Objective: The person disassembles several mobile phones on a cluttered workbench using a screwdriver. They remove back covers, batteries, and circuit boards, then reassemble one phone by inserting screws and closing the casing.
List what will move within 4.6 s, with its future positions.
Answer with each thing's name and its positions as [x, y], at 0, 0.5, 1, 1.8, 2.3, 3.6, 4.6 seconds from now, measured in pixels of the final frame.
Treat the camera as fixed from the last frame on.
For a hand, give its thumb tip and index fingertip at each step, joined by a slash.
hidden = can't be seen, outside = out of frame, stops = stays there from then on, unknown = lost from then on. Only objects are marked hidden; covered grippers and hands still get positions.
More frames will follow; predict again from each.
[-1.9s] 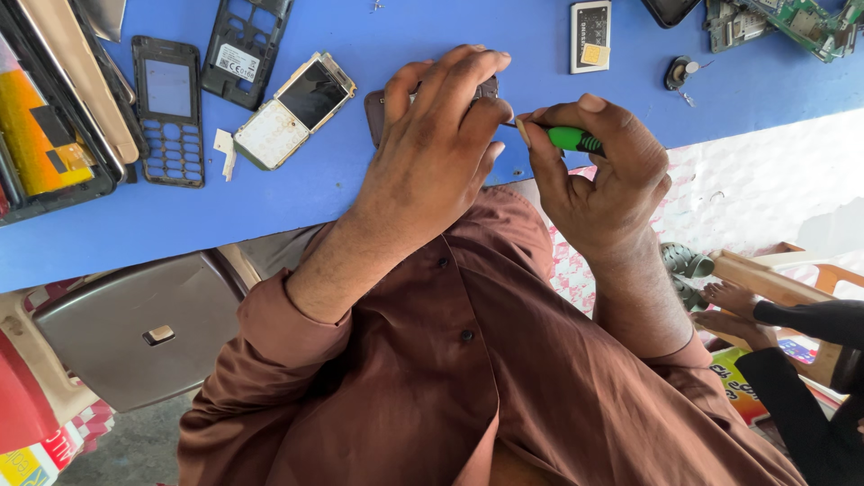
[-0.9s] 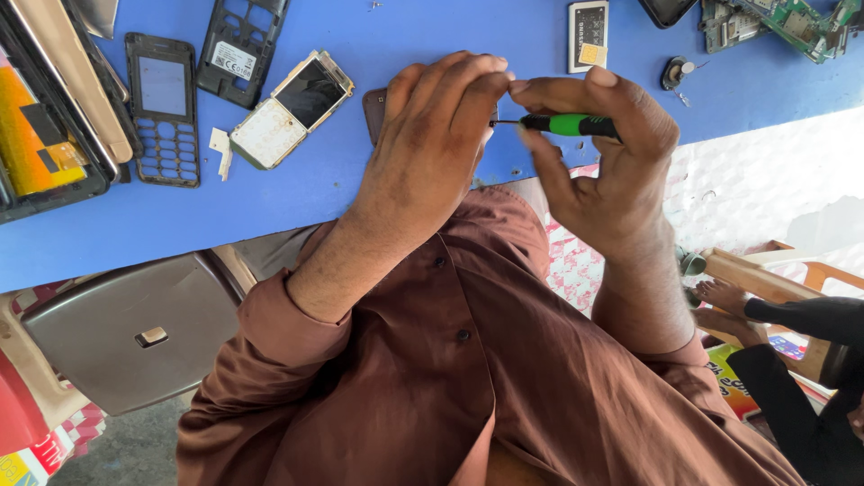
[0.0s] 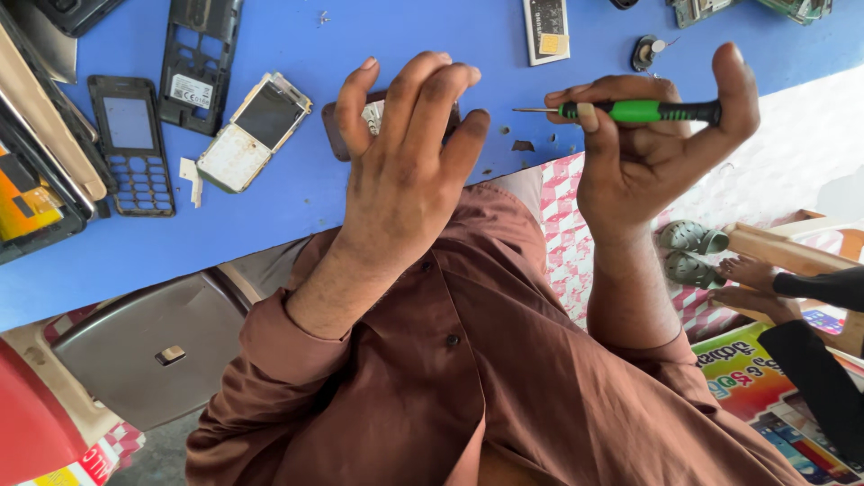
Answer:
green and black screwdriver: [629, 111] [627, 105] [648, 186] [622, 208] [625, 211] [634, 214] [616, 218]
left hand: [467, 127]/[465, 131] [473, 118]/[459, 136] [481, 155]/[497, 148] [471, 152]/[490, 151] [482, 161]/[498, 160] [475, 159]/[491, 159] [465, 158]/[488, 155]
right hand: [584, 101]/[718, 69] [589, 95]/[716, 62] [611, 179]/[763, 169] [593, 191]/[736, 210] [591, 193]/[729, 220] [595, 193]/[697, 200] [604, 221]/[640, 145]

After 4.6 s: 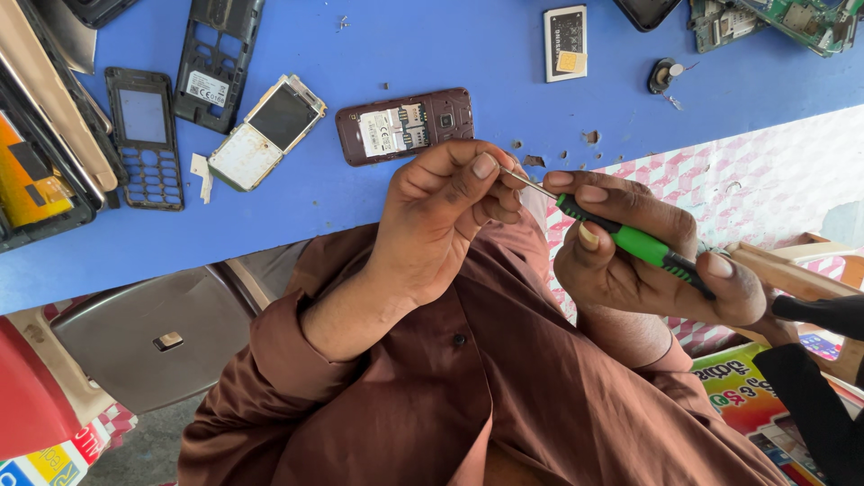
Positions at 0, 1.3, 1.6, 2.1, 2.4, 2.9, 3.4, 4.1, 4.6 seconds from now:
green and black screwdriver: [629, 239] [651, 214] [652, 211] [664, 203] [661, 211] [633, 206] [583, 165] [558, 155] [548, 158]
left hand: [476, 163]/[501, 161] [494, 174]/[509, 168] [505, 188]/[507, 174] [500, 182]/[508, 159] [504, 186]/[498, 176] [502, 209]/[485, 177] [497, 189]/[477, 142] [472, 156]/[464, 139] [465, 130]/[460, 139]
right hand: [616, 240]/[661, 167] [601, 194]/[623, 182] [597, 200]/[620, 183] [614, 187]/[670, 168] [599, 198]/[701, 171] [581, 184]/[705, 183] [545, 146]/[627, 119] [523, 131]/[601, 111] [510, 130]/[576, 102]

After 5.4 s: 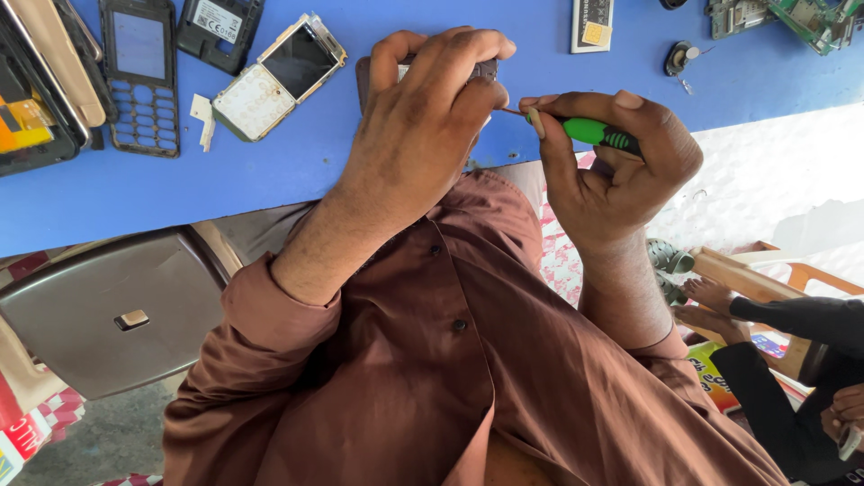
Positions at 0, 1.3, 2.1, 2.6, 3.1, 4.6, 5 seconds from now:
green and black screwdriver: [581, 130] [570, 119] [560, 110] [557, 90] [565, 87] [548, 94] [551, 97]
maroon phone with open back: [427, 86] [421, 85] [425, 84] [429, 75] [448, 72] [464, 85] [461, 85]
left hand: [482, 109]/[483, 109] [489, 108]/[507, 52] [472, 98]/[504, 35] [477, 109]/[497, 8] [487, 125]/[493, 13] [494, 122]/[494, 10] [487, 127]/[493, 12]
right hand: [546, 100]/[627, 67] [530, 99]/[612, 84] [516, 108]/[567, 61] [497, 109]/[589, 38] [492, 115]/[565, 11] [504, 102]/[551, 43] [512, 97]/[558, 45]

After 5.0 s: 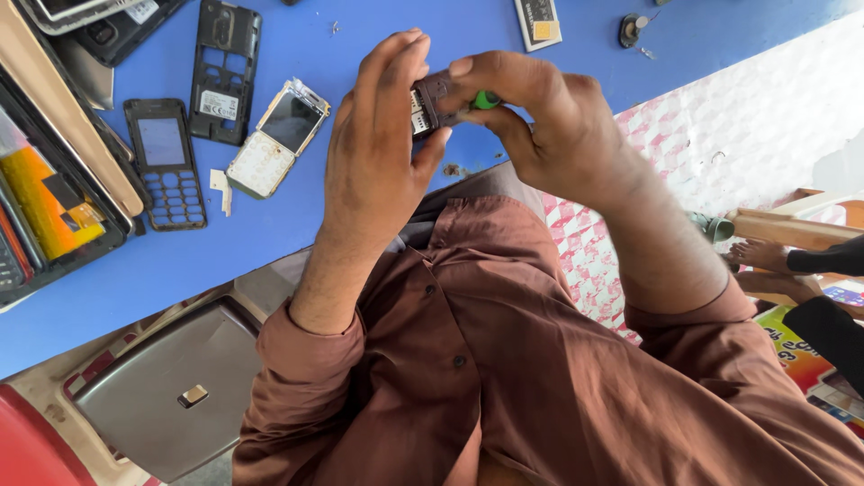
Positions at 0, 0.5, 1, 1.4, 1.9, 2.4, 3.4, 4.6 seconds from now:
green and black screwdriver: [485, 100] [501, 74] [490, 91] [492, 84] [489, 84] [488, 102] [488, 111] hidden
maroon phone with open back: [409, 111] [411, 110] [409, 109] [408, 111] [410, 111] [408, 113] [405, 119] [392, 117]
left hand: [450, 139]/[420, 45] [447, 135]/[424, 50] [443, 133]/[420, 50] [448, 134]/[423, 54] [448, 133]/[424, 55] [446, 134]/[424, 63] [445, 139]/[423, 68] [438, 138]/[411, 68]
right hand: [456, 109]/[472, 58] [471, 91]/[505, 18] [462, 123]/[491, 58] [451, 119]/[489, 43] [457, 98]/[484, 37] [484, 117]/[481, 83] [542, 110]/[554, 99] [490, 113]/[506, 101]

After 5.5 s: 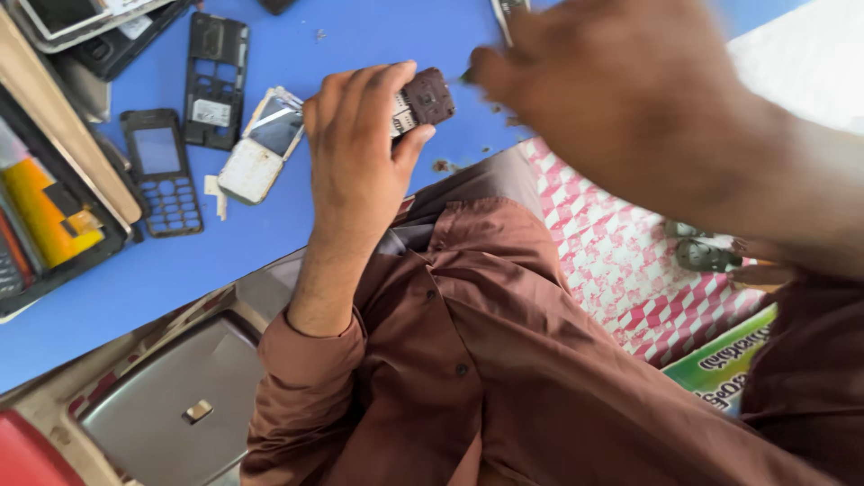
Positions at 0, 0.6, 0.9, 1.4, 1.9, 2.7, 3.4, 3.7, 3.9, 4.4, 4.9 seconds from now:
green and black screwdriver: [470, 76] [546, 10] [516, 43] [508, 60] [510, 56] [514, 45] [542, 59] [544, 59] [545, 57] [547, 62] [550, 72]
maroon phone with open back: [396, 112] [372, 77] stops
tiny silver screw: hidden hidden hidden hidden hidden [406, 112] [424, 114] stops
left hand: [433, 135]/[409, 67] [350, 87]/[323, 61] [306, 45]/[298, 33] [298, 42]/[297, 56] [304, 44]/[291, 46] [370, 88]/[361, 78] [393, 97]/[386, 84] [396, 100]/[388, 87] stops
right hand: [492, 73]/[483, 53] [539, 11]/[528, 5] [500, 39]/[504, 32] [493, 55]/[496, 46] [496, 49]/[499, 40] [515, 42]/outside [541, 61]/[587, 8] [538, 62]/[586, 12] [539, 62]/[586, 11] [543, 60]/[594, 12] [537, 71]/[593, 29]

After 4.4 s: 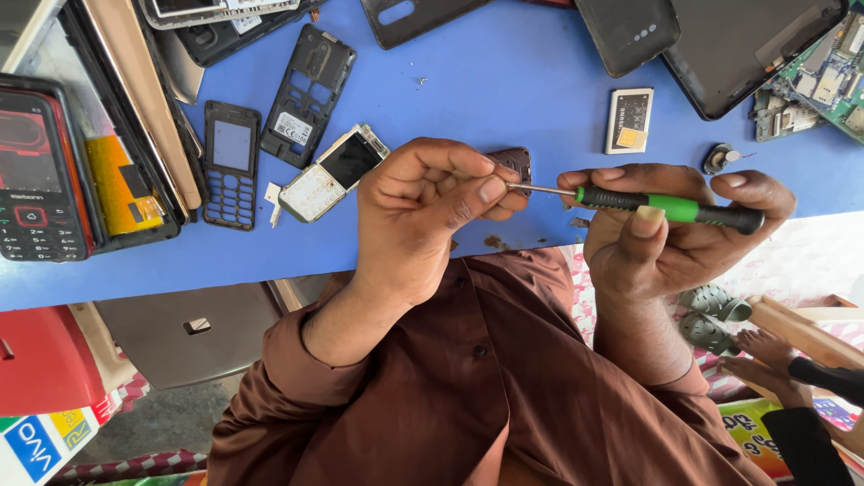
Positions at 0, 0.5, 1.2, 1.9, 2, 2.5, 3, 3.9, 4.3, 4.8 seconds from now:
green and black screwdriver: [653, 205] [653, 225] [652, 236] [675, 196] [678, 191] [676, 174] [734, 152] [666, 128] [654, 136] [659, 115]
maroon phone with open back: [486, 173] [486, 173] [486, 173] [486, 173] [486, 173] [486, 173] [486, 173] [474, 180] [473, 184] [460, 180]
tiny silver screw: [508, 185] [510, 185] [510, 189] hidden hidden hidden [583, 169] [533, 151] [518, 103] [518, 103]
left hand: [487, 184]/[485, 165] [488, 187]/[484, 168] [489, 190]/[488, 175] [529, 181]/[528, 170] [538, 181]/[537, 171] [581, 194]/[571, 174] [515, 206]/[479, 156] [482, 210]/[469, 172] [484, 214]/[470, 171] [388, 92]/[392, 81]
right hand: [650, 207]/[727, 178] [641, 221]/[719, 204] [627, 229]/[708, 221] [670, 194]/[746, 173] [678, 188]/[746, 170] [688, 179]/[727, 140] [744, 159]/outside [644, 131]/[783, 95] [627, 146]/[749, 87] [646, 117]/[745, 71]

